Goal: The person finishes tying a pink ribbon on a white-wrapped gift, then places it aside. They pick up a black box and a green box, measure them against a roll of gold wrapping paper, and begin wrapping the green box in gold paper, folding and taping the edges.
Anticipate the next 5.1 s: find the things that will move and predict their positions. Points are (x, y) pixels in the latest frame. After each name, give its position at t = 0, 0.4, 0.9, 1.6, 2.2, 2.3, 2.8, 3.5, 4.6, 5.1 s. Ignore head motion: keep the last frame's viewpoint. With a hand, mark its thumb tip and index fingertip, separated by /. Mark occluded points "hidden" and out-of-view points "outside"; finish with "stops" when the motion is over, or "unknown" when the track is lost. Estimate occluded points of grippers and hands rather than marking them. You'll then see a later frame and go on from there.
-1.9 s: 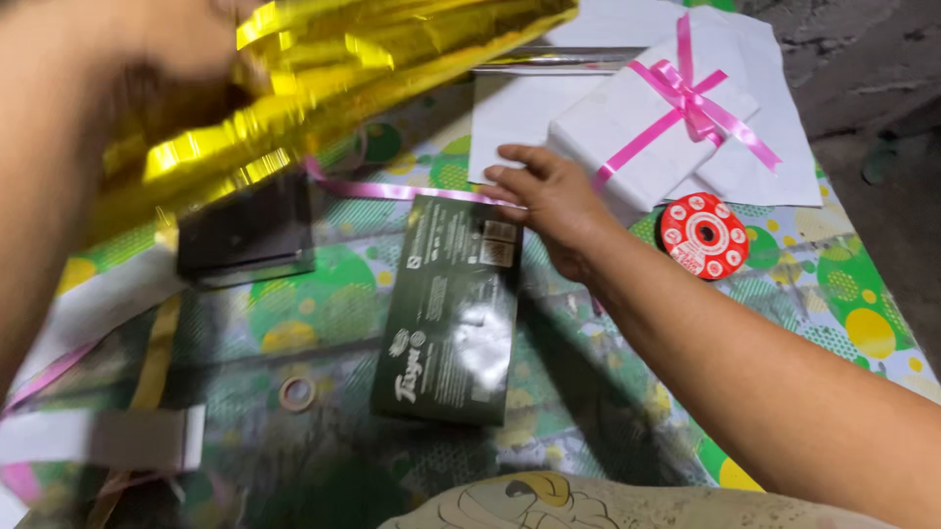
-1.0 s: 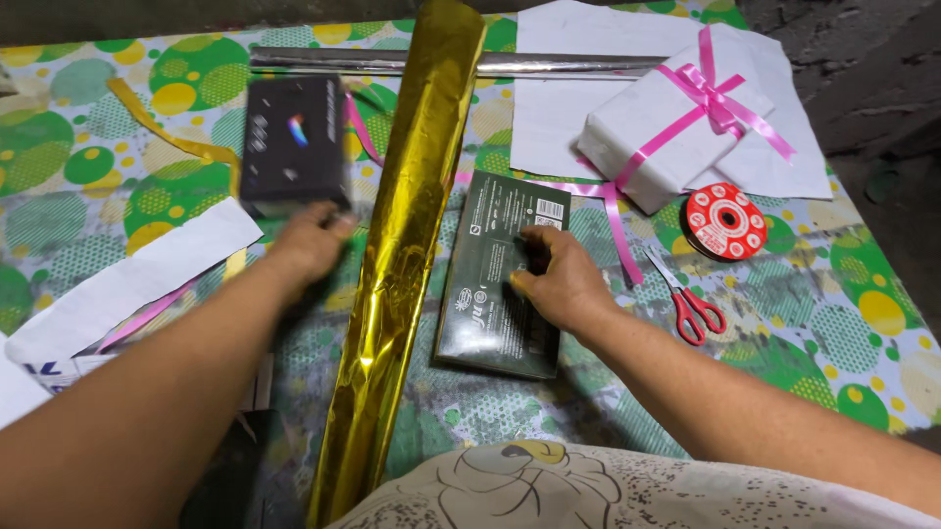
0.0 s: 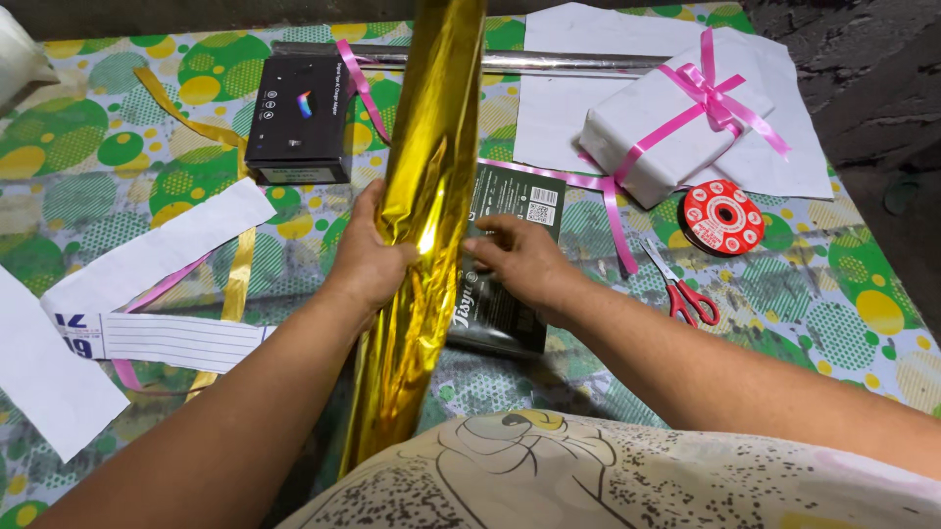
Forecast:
gold foil wrapping paper roll: (423, 228) (449, 223) (498, 203) (571, 203) (486, 208) (493, 210) (490, 215) (488, 207) (494, 206) (500, 215)
green Tisyu box: (503, 259) (503, 259) (503, 259) (461, 251) (364, 239) (364, 239) (330, 242) (332, 237) (352, 252) (465, 163)
left hand: (419, 249)/(384, 180) (440, 224)/(442, 183) (474, 178)/(484, 171) (512, 280)/(465, 194) (509, 263)/(511, 242) (498, 272)/(499, 248) (448, 288)/(456, 257) (448, 309)/(450, 273) (330, 256)/(326, 284) (426, 177)/(447, 191)
right hand: (468, 244)/(473, 227) (466, 235)/(464, 228) (502, 224)/(499, 185) (586, 234)/(587, 189) (539, 215)/(525, 213) (560, 227)/(547, 217) (560, 268)/(576, 228) (538, 315)/(542, 254) (431, 310)/(417, 254) (540, 288)/(542, 243)

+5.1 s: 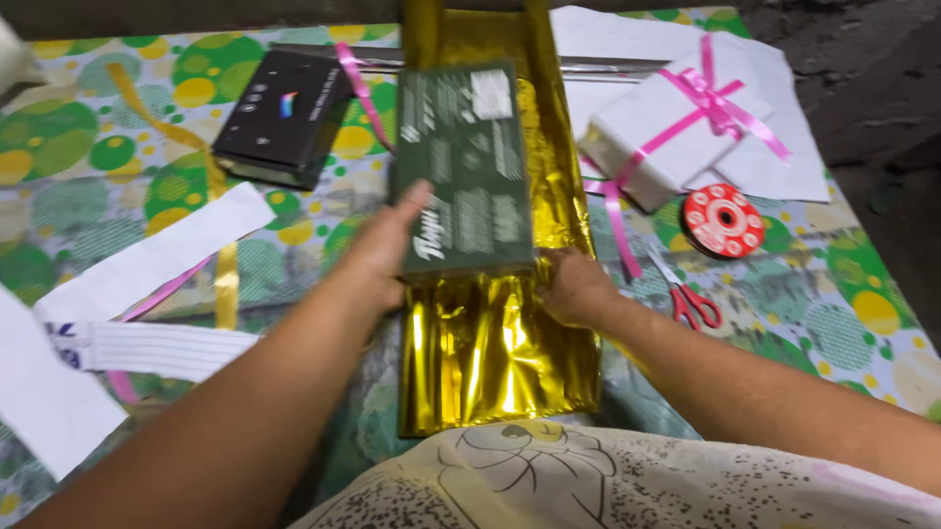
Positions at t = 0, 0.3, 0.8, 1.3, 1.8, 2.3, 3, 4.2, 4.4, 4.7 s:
gold foil wrapping paper roll: (497, 220) (484, 214) (490, 219) (477, 220) (485, 225) (461, 224) (442, 224) (428, 223) stops
green Tisyu box: (463, 169) (499, 236) (513, 250) (439, 235) (502, 263) (501, 259) (501, 259) (494, 256) (470, 256) (469, 255)
left hand: (425, 182)/(445, 196) (472, 243)/(457, 259) (488, 263)/(454, 271) (404, 254)/(387, 258) (454, 275)/(444, 285) (375, 330)/(361, 276) (378, 281)/(366, 266) (475, 265)/(455, 267) (458, 267)/(437, 267) (457, 266)/(439, 268)
right hand: (536, 293)/(539, 249) (591, 309)/(596, 261) (599, 309)/(607, 274) (604, 297)/(622, 266) (581, 316)/(573, 274) (526, 308)/(567, 260) (525, 309)/(559, 259) (553, 295)/(551, 287) (543, 303)/(583, 262) (521, 314)/(566, 248)

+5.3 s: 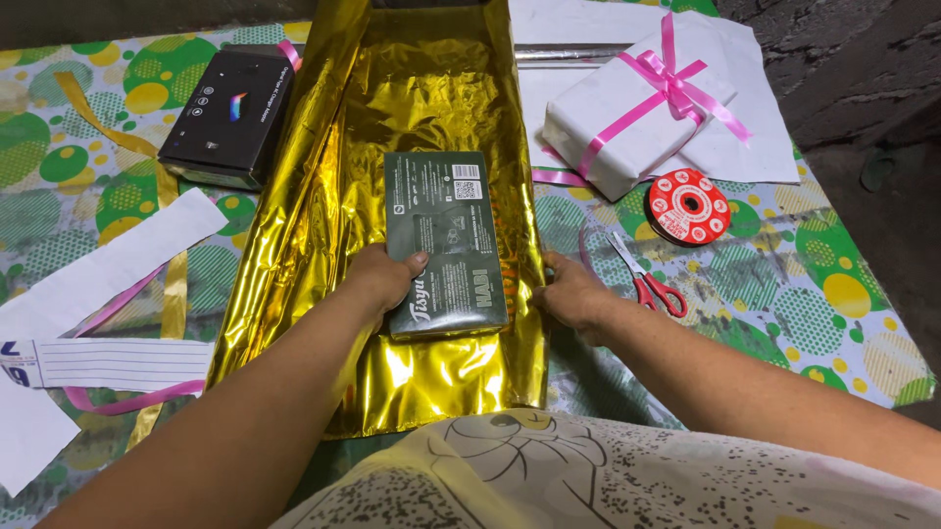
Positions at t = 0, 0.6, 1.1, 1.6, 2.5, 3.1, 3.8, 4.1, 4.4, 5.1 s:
left hand: (426, 255)/(409, 259) (433, 262)/(406, 259) (453, 270)/(418, 203) (470, 289)/(453, 239) (469, 290)/(453, 238) (468, 289)/(454, 238) (454, 275)/(440, 229) (334, 288)/(291, 232) (278, 298)/(238, 254) (289, 284)/(257, 280)
right hand: (533, 301)/(524, 271) (517, 283)/(520, 277) (549, 249)/(541, 268) (554, 246)/(536, 265) (554, 244)/(536, 262) (519, 246)/(505, 259) (493, 286)/(507, 241) (489, 284)/(510, 234) (495, 279)/(510, 233) (506, 281)/(519, 248)

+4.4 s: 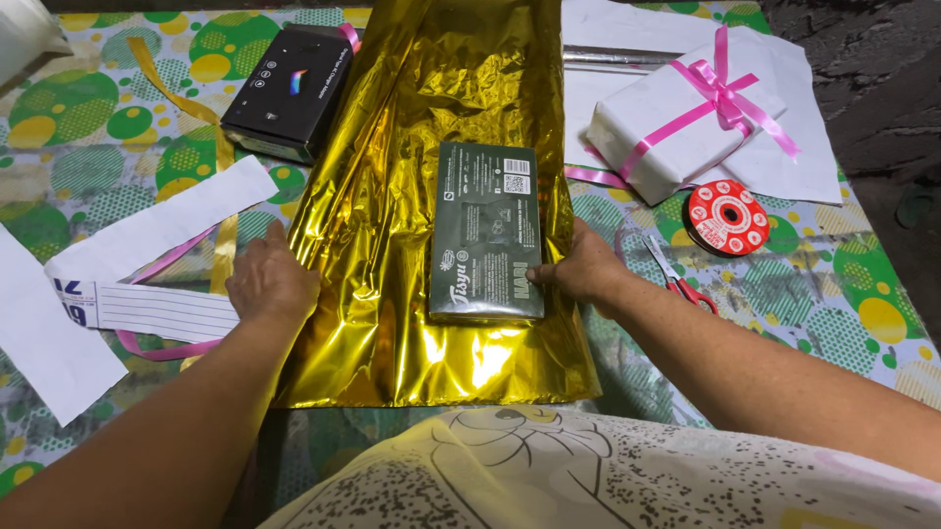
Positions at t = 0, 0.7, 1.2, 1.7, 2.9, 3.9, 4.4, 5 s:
gold foil wrapping paper roll: (434, 198) (439, 202) (448, 205) (461, 206) (404, 204) (412, 205) (445, 204) (445, 203)
green Tisyu box: (488, 231) (488, 231) (488, 231) (488, 231) (488, 231) (488, 231) (449, 234) (460, 266)
left hand: (314, 276)/(279, 231) (325, 264)/(294, 258) (413, 240)/(408, 234) (457, 244)/(456, 246) (301, 261)/(281, 240) (342, 243)/(320, 235) (463, 267)/(420, 190) (489, 307)/(443, 241)
right hand: (528, 273)/(544, 229) (538, 276)/(552, 245) (508, 271)/(524, 214) (481, 281)/(474, 248) (468, 299)/(471, 272) (475, 297)/(449, 248) (583, 295)/(573, 291) (565, 286)/(555, 296)

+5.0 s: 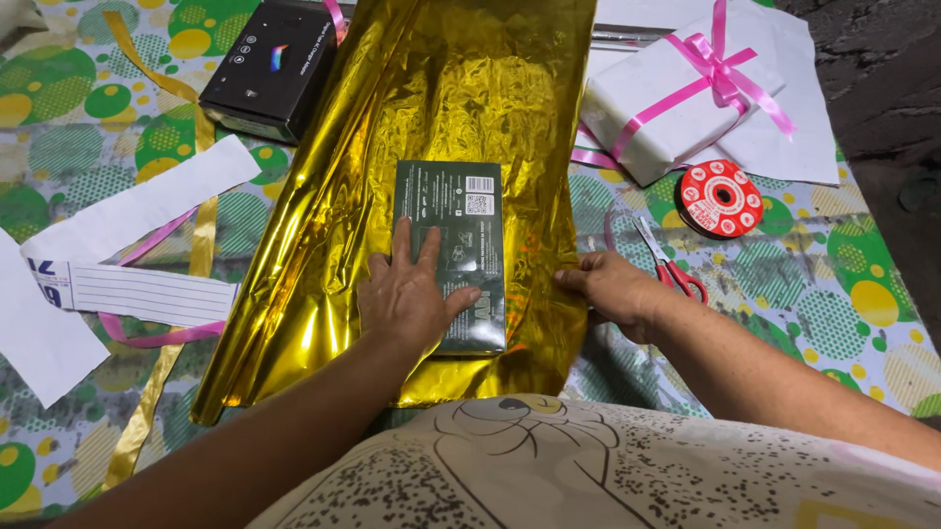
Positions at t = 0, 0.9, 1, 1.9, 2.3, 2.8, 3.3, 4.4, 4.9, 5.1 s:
gold foil wrapping paper roll: (434, 191) (407, 195) (408, 196) (438, 200) (442, 193) (451, 181) (449, 185) (449, 189) (424, 184) (406, 183)
green Tisyu box: (448, 256) (452, 251) (454, 252) (455, 253) (467, 249) (476, 233) (479, 227) (481, 241) (460, 238) (406, 241)
left hand: (478, 297)/(432, 230) (481, 292)/(437, 226) (479, 292)/(438, 227) (474, 343)/(479, 306) (485, 334)/(490, 301) (486, 341)/(499, 284) (481, 323)/(502, 278) (483, 348)/(488, 304) (468, 324)/(478, 303) (466, 320)/(475, 301)
right hand: (557, 276)/(547, 286) (530, 270)/(513, 259) (528, 269)/(514, 251) (548, 367)/(536, 371) (542, 336)/(512, 357) (565, 292)/(539, 308) (540, 326)/(501, 348) (614, 272)/(609, 313) (540, 265)/(533, 248) (495, 277)/(488, 249)

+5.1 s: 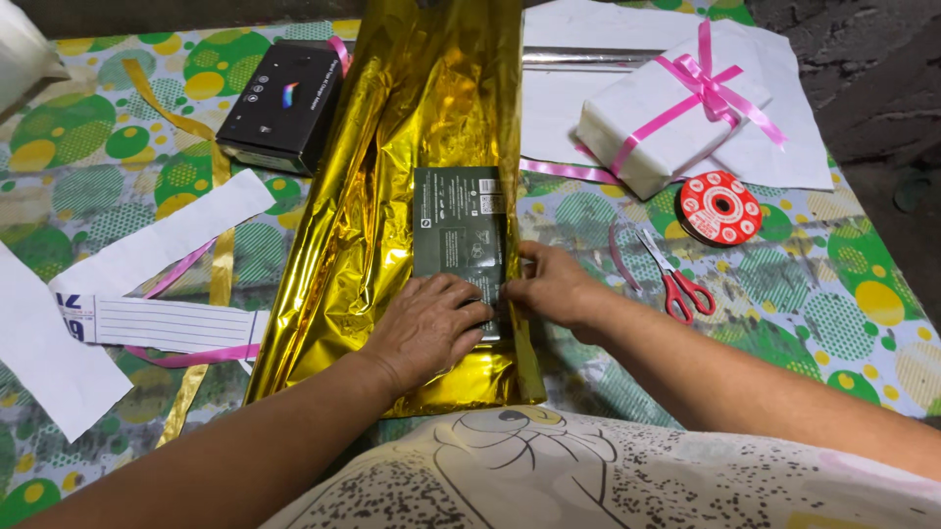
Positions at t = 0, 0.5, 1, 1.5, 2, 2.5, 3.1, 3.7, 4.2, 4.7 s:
gold foil wrapping paper roll: (415, 203) (411, 200) (417, 201) (412, 202) (416, 203) (413, 199) (429, 200) (439, 205) (442, 206) (451, 207)
left hand: (478, 335)/(486, 315) (465, 326)/(468, 316) (336, 301)/(277, 264) (339, 290)/(286, 261) (364, 234)/(376, 247) (355, 247)/(365, 245) (395, 251)/(402, 249) (409, 258)/(420, 254) (438, 253)/(435, 251) (444, 266)/(445, 253)
right hand: (504, 291)/(497, 264) (479, 286)/(484, 263) (488, 311)/(489, 246) (479, 318)/(474, 252) (476, 323)/(467, 251) (473, 325)/(467, 253) (469, 323)/(461, 249) (470, 322)/(459, 247) (467, 320)/(455, 245) (470, 321)/(475, 258)

